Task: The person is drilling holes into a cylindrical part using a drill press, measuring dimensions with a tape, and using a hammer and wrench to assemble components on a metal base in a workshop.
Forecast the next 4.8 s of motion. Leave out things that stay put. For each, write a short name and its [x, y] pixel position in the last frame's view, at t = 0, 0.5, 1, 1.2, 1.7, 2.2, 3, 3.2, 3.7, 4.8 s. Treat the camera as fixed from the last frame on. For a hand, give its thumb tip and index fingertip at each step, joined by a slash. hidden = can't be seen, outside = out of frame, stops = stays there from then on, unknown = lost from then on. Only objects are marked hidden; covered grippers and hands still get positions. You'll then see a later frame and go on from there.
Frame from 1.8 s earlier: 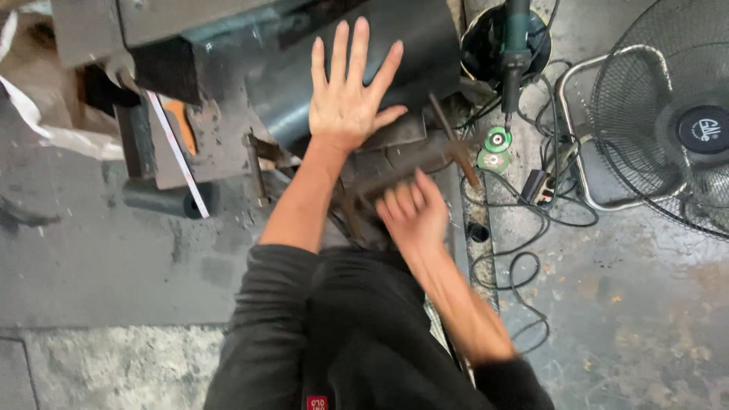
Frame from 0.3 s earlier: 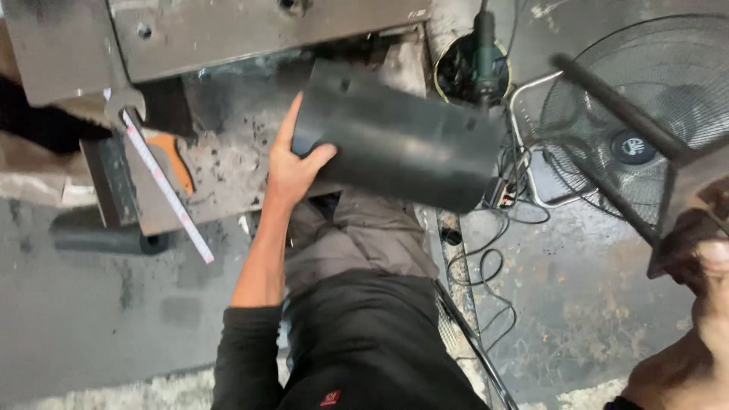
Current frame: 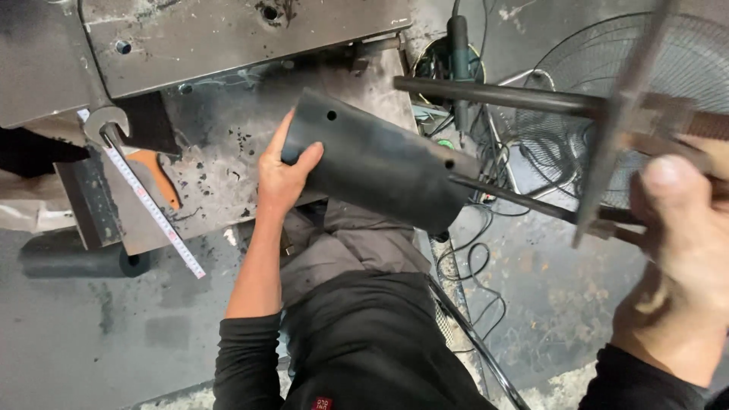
large black rubber cylinder: [378, 159] [380, 153] [379, 154] [382, 155] [389, 161] [390, 158] [385, 156] [384, 162] [382, 175] [385, 192]
steel jig plate with two pins and handle: [621, 125] [552, 98] [457, 113] [430, 97] [394, 79] [391, 78] [407, 109] [406, 109] [394, 128] [458, 193]
left hand: [320, 148]/[298, 107] [319, 145]/[295, 109] [318, 144]/[294, 109] [318, 144]/[296, 109] [326, 148]/[301, 111] [325, 150]/[301, 113] [311, 93]/[313, 81] [321, 98]/[319, 90] [329, 109]/[318, 105] [460, 117]/[429, 105]
right hand: [661, 169]/[644, 159] [581, 77]/[580, 58] [473, 133]/[474, 94] [448, 106]/[451, 85] [398, 84]/[408, 67] [405, 87]/[409, 73] [393, 108]/[412, 92] [390, 113]/[404, 88] [369, 133]/[386, 117] [491, 192]/[476, 217]

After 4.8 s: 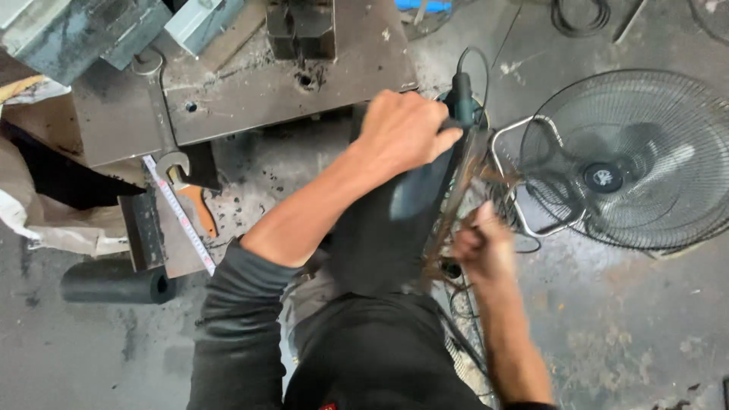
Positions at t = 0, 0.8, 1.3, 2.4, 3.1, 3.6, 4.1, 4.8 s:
large black rubber cylinder: [393, 205] [372, 147] [367, 133] [387, 150] [367, 168] [367, 168] [367, 168] [377, 187]
steel jig plate with two pins and handle: [458, 205] [414, 198] [434, 215] [557, 244] [89, 281] [77, 224] [101, 228] [122, 222]
left hand: [458, 137]/[431, 129] [411, 180]/[401, 125] [412, 151]/[394, 94] [417, 167]/[405, 137] [199, 319]/[153, 309] [126, 260]/[97, 261] [136, 266]/[112, 279] [302, 196]/[299, 192]
right hand: [487, 204]/[475, 227] [433, 202]/[412, 228] [457, 209]/[435, 235] [571, 275]/[552, 264] [69, 296]/[88, 294] [43, 226]/[66, 220] [239, 233]/[231, 221] [450, 142]/[454, 146]

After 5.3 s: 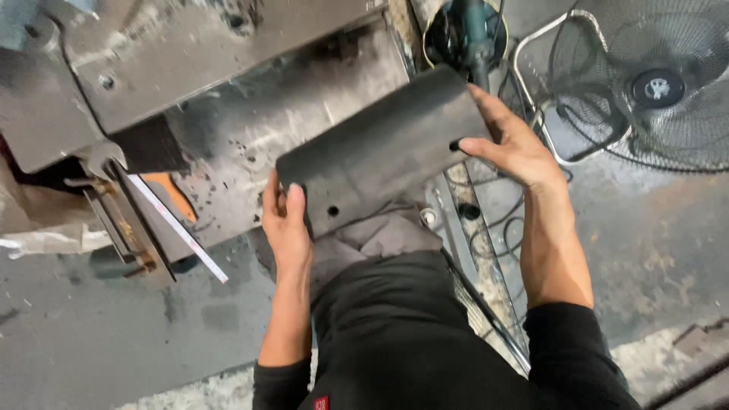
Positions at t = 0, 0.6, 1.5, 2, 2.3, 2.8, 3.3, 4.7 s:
large black rubber cylinder: [379, 150] [387, 138] [385, 135] [375, 151] [363, 154] [359, 180] [291, 136] [238, 136]
left hand: [300, 190]/[278, 170] [331, 204]/[279, 161] [362, 220]/[339, 210] [421, 238]/[402, 225] [462, 256]/[434, 207] [366, 153]/[321, 113] [270, 130]/[218, 104] [269, 103]/[229, 74]
right hand: [458, 153]/[467, 91] [461, 137]/[471, 102] [488, 98]/[476, 83] [452, 30]/[436, 46] [364, 43]/[366, 55] [457, 219]/[476, 190] [356, 167]/[393, 104] outside

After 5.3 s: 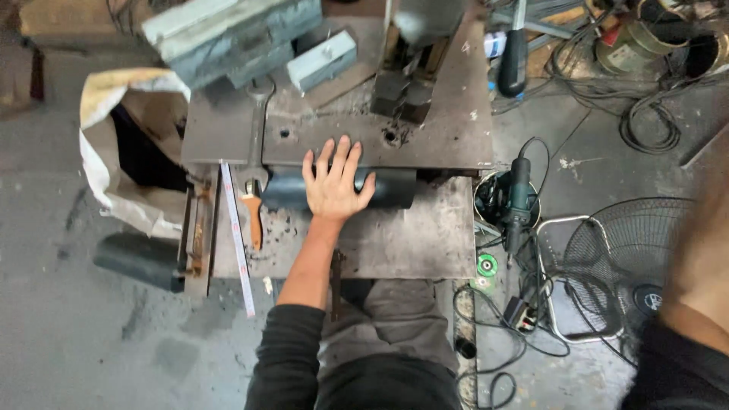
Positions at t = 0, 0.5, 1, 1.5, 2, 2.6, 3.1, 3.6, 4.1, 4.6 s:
wooden-handled hammer: hidden [547, 266] [417, 224] [407, 223] stops
drill press feed handle with black grips: [513, 63] [513, 63] [513, 63] [491, 50] [550, 38] [534, 62] [499, 31] [514, 34] [508, 33] [508, 33]
left hand: [369, 176]/[355, 148] [375, 171]/[361, 143] [372, 168]/[361, 141] [368, 169]/[357, 143] [369, 168]/[356, 140] [371, 169]/[359, 142] [368, 167]/[355, 140] [369, 164]/[355, 137] [370, 166]/[358, 138] [370, 130]/[370, 116]

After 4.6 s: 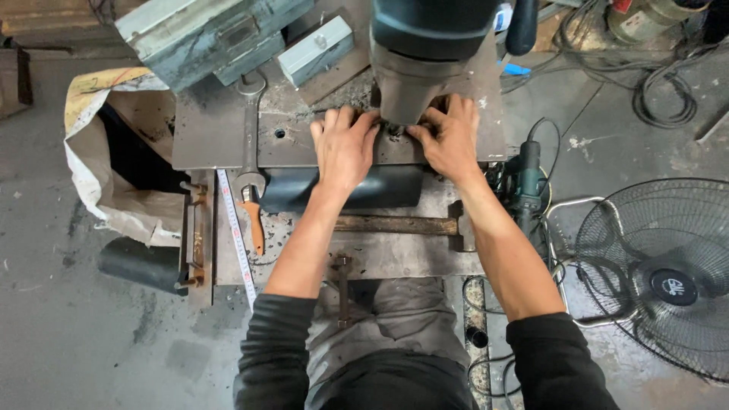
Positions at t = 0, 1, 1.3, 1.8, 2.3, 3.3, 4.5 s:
left hand: [374, 130]/[373, 116] [379, 120]/[377, 114] [383, 124]/[380, 119] [357, 120]/[358, 107] [371, 194]/[377, 191] [330, 284]/[335, 281] [305, 162]/[296, 154]
right hand: [409, 130]/[419, 118] [409, 128]/[418, 116] [407, 124]/[414, 110] [395, 135]/[412, 135] [407, 194]/[408, 189] [342, 293]/[337, 283] [437, 231]/[446, 217]

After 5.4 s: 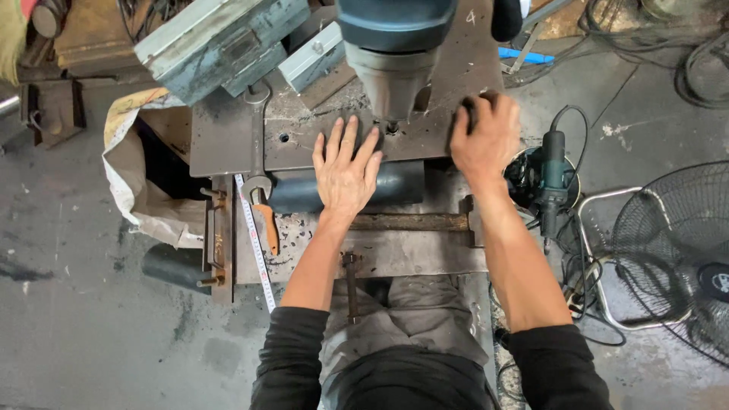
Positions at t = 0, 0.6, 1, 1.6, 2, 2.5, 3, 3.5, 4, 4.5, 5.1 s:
large open-end wrench: [257, 141] [257, 141] [257, 141] [257, 141] [257, 141] [261, 136] [242, 109] [226, 104] stops
left hand: [376, 150]/[371, 125] [400, 156]/[376, 118] [400, 159]/[377, 111] [381, 129]/[371, 122] [367, 142]/[346, 109] [275, 173]/[248, 151] [223, 144]/[227, 115] [331, 176]/[324, 138] [299, 146]/[278, 120] [216, 159]/[190, 149] [320, 145]/[308, 123]

